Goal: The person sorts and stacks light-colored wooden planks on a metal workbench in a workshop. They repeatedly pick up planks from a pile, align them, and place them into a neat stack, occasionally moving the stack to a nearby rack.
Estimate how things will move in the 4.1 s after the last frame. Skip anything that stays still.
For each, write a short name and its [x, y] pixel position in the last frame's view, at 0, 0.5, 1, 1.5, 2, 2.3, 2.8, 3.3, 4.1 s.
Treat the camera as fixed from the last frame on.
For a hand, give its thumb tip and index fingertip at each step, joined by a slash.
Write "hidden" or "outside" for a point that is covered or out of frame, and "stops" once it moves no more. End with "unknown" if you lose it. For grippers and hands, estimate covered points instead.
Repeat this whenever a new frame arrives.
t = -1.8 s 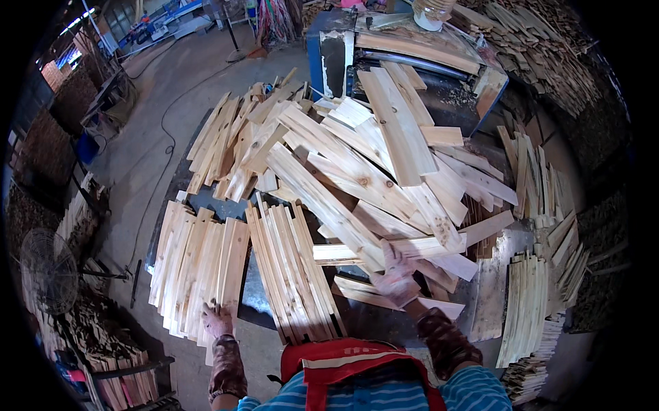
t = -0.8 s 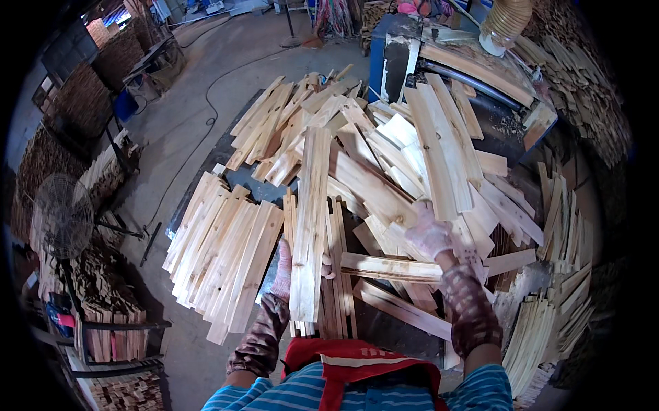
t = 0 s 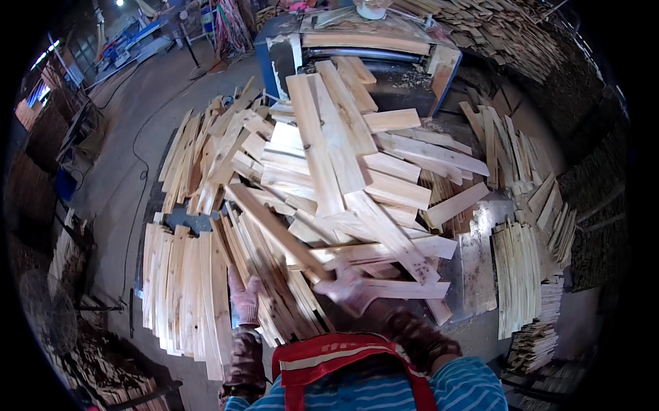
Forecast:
row of pale wooden planks: [185, 293] [185, 293] [185, 293] [185, 293] [185, 293] [185, 293] [185, 284] [182, 281] [173, 275]
pale wooden plank: [231, 265] [217, 266] [224, 258] hidden hidden hidden hidden hidden hidden
knotty wooden plank: [280, 234] [222, 262] [231, 253] hidden hidden hidden hidden hidden hidden
pair of long wooden planks: [324, 142] [328, 126] [310, 141] [290, 143] [198, 260] [182, 290] [189, 257] [198, 256] [185, 254]
left hand: [259, 276]/[245, 264] [226, 288]/[227, 286] [243, 274]/[223, 269] [330, 192]/[313, 190] [258, 295]/[252, 290] [206, 323]/[202, 310] [153, 291]/[147, 296] [159, 293]/[161, 299] [154, 275]/[154, 277]
right hand: [318, 286]/[327, 271] [303, 205]/[313, 176] [324, 197]/[346, 172] [320, 224]/[331, 196] [243, 289]/[245, 253] [218, 311]/[223, 278] [218, 307]/[235, 284] [213, 283]/[221, 279] [186, 284]/[208, 288]

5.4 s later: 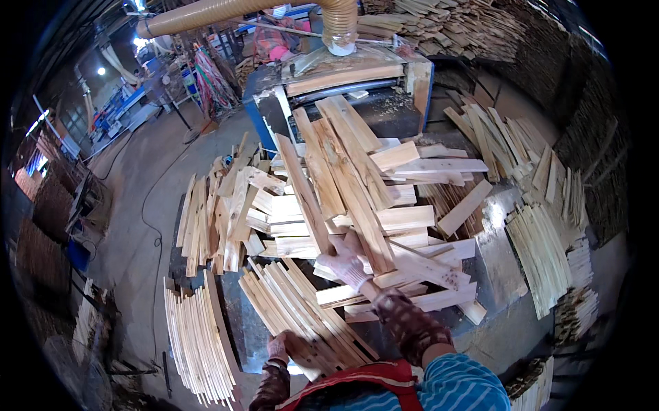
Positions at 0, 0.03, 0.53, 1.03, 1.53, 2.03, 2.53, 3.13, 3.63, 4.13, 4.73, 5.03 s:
tan wooden plank: [304, 195] [306, 197] [294, 215] [288, 223] [298, 237] [231, 307] [251, 315] hidden hidden hidden hidden hidden
long knotty wooden plank: [353, 195] [353, 195] [341, 187] [319, 225] [317, 235] [242, 305] [260, 313] hidden hidden hidden hidden hidden
wavy-edged wooden plank: [318, 164] [318, 164] [318, 164] [318, 164] [318, 164] [316, 165] [317, 193] [317, 195] [304, 198] [228, 201] stops
narrow yellowish wooden plank: hidden hidden hidden hidden hidden hidden hidden [221, 180] [220, 199] [207, 239] [196, 229] [205, 223]
reddish wooden plank: hidden hidden hidden hidden hidden hidden hidden [340, 172] [340, 172] [340, 172] [312, 190] [302, 203]
left hand: [282, 333]/[277, 330] [282, 332]/[277, 330] [318, 278]/[303, 258] [313, 282]/[306, 268] [324, 297]/[320, 278] [273, 369]/[259, 349] [289, 347]/[280, 344] [233, 200]/[218, 202] [209, 238]/[210, 237] [240, 286]/[242, 280] [206, 268]/[207, 267] [303, 253]/[310, 245]
right hand: [316, 259]/[331, 243] [321, 264]/[334, 248] [345, 276]/[356, 248] [318, 313]/[325, 286] [320, 278]/[317, 273] [300, 228]/[317, 196] [308, 267]/[328, 232] [313, 278]/[332, 244] [301, 278]/[316, 244] [253, 263]/[252, 241] [343, 262]/[360, 232] [321, 279]/[331, 252]

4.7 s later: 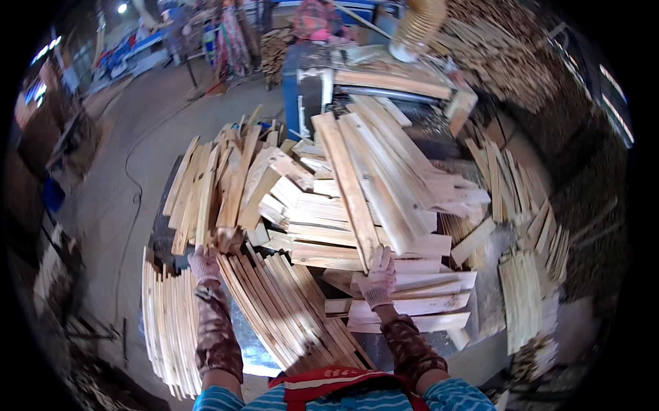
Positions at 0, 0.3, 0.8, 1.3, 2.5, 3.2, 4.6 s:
reddish wooden plank: [347, 190] [340, 203] [289, 259] [285, 266] [247, 311] hidden hidden
pale wooden plank: hidden [383, 198] [354, 193] [295, 264] [257, 310] hidden hidden
cream wooden plank: hidden hidden [424, 188] [424, 188] [391, 226] [380, 247] [332, 259]
cream wooden plank: hidden hidden hidden [467, 208] [467, 208] [467, 208] [417, 243]
thick whitish wooden plank: hidden hidden [387, 188] [376, 193] [382, 231] stops
left hand: [205, 243]/[206, 241] [336, 259]/[338, 250] [290, 296]/[299, 294] [284, 313]/[286, 299] [286, 316]/[266, 305] [319, 296]/[330, 296] [312, 302]/[308, 287]
right hand: [361, 273]/[387, 247] [344, 289]/[360, 263] [379, 260]/[393, 246] [374, 267]/[397, 243] [384, 284]/[377, 284] [393, 257]/[410, 241] [337, 316]/[350, 285]

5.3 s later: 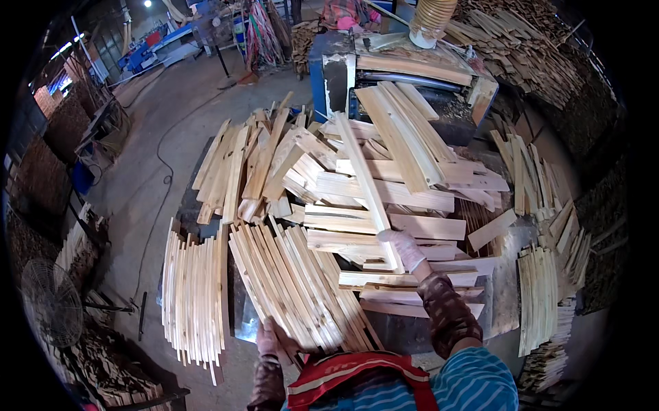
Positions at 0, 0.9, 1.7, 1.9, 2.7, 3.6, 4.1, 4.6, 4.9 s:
bundle of wooden planks on edge: [297, 288] [297, 288] [297, 288] [297, 288] [293, 299] [308, 321] [247, 253] [282, 286] [256, 337]
thick whitish wooden plank: [368, 190] [234, 273] [228, 294] [228, 289] [230, 287] [230, 287] hidden hidden hidden
left hand: [270, 321]/[264, 315] [263, 313]/[246, 293] [232, 326]/[220, 314] [232, 318]/[218, 301] [257, 299]/[260, 297] [279, 346]/[281, 340] [225, 331]/[223, 314] [280, 345]/[268, 333] [294, 384]/[272, 375]
right hand: [379, 235]/[384, 224] [353, 327]/[358, 320] [376, 340]/[371, 330] [354, 309]/[363, 305] [328, 303]/[342, 297] [351, 322]/[356, 321] [338, 299]/[341, 278] [311, 328]/[303, 311] [311, 358]/[294, 344]

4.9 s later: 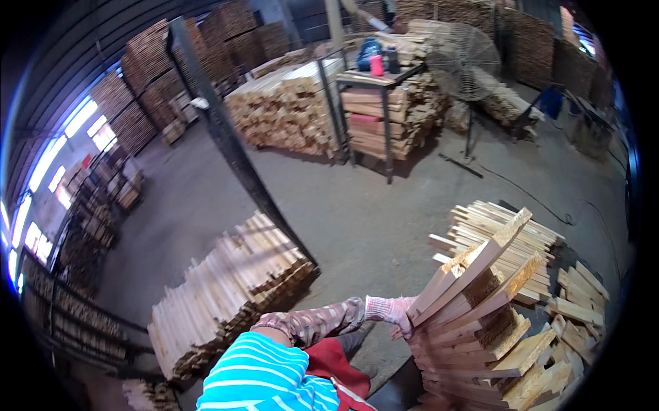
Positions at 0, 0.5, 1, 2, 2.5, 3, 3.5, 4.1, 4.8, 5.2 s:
bundle of wooden planks on edge: [479, 329] [336, 275] [189, 261] [256, 251] [268, 258] [268, 258] hidden hidden hidden hidden
yellowish wooden plank: hidden hidden hidden hidden hidden outside [461, 408] [461, 392] [543, 299] [552, 273]
pale wooden plank: hidden hidden hidden hidden hidden hidden hidden hidden outside [508, 378]
left hand: [410, 338]/[428, 319] [286, 322]/[295, 315] [202, 305]/[205, 306] [253, 277]/[246, 281] [258, 267]/[258, 267] [277, 303]/[273, 304] [424, 402]/[425, 402] [439, 395]/[437, 410] [505, 329]/[494, 337] [564, 256]/[561, 263]
right hand: [415, 359]/[437, 349] [368, 335]/[400, 319] [220, 284]/[240, 265] [285, 238]/[298, 243] [257, 295]/[262, 297] outside outside outside outside [429, 372]/[432, 377]

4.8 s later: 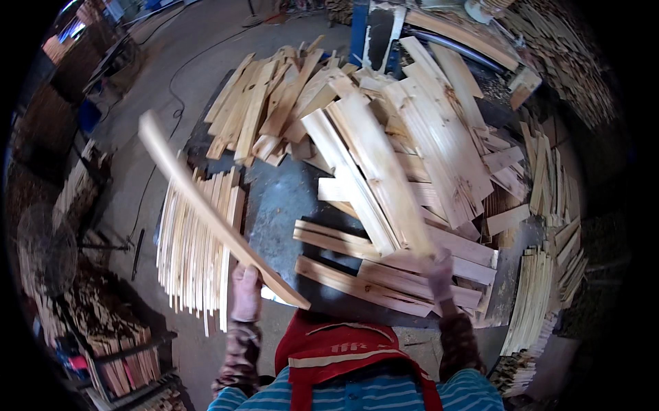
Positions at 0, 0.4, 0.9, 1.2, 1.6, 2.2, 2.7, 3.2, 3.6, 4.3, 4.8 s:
yellowish wooden plank: [214, 218] [197, 186] [285, 83] stops
pale wooden plank: [383, 170] [305, 216] [306, 218] [306, 218] [306, 218] [306, 218] [292, 242] [282, 250] [286, 231] [271, 234] [313, 248]
thick whitish wooden plank: [350, 183] [350, 183] [345, 169] [323, 172] [252, 216] [238, 243] stops
knotty wooden plank: [360, 164] [360, 164] [360, 164] [360, 164] [374, 170] [326, 219] [292, 234] [280, 239] [283, 198] [273, 233] [315, 245]
tan wooden plank: hidden [400, 236] [400, 236] [400, 236] [400, 236] [400, 236] [370, 254] [369, 258] [288, 237] [274, 242] [309, 246]
pinkish wooden plank: [362, 288] [362, 288] [362, 288] [362, 288] [362, 288] [362, 288] [362, 288] [362, 288] [362, 288] [374, 298] [421, 238]
left hand: [250, 264]/[263, 265] [177, 179]/[185, 176] [291, 125]/[293, 126] [329, 199]/[327, 188] [250, 249]/[242, 237] [321, 233]/[315, 212] [299, 258]/[296, 249] [289, 264]/[285, 252] [294, 252]/[276, 240] [270, 251]/[265, 233] [314, 263]/[300, 246]
right hand: [427, 258]/[430, 250] [322, 284]/[327, 275] [368, 234]/[373, 215] [347, 240]/[346, 220] [394, 238]/[400, 220] [323, 274]/[329, 251] [398, 273]/[415, 256] [410, 286]/[410, 285] [309, 297]/[309, 289] [354, 299]/[363, 283] [401, 264]/[421, 245]

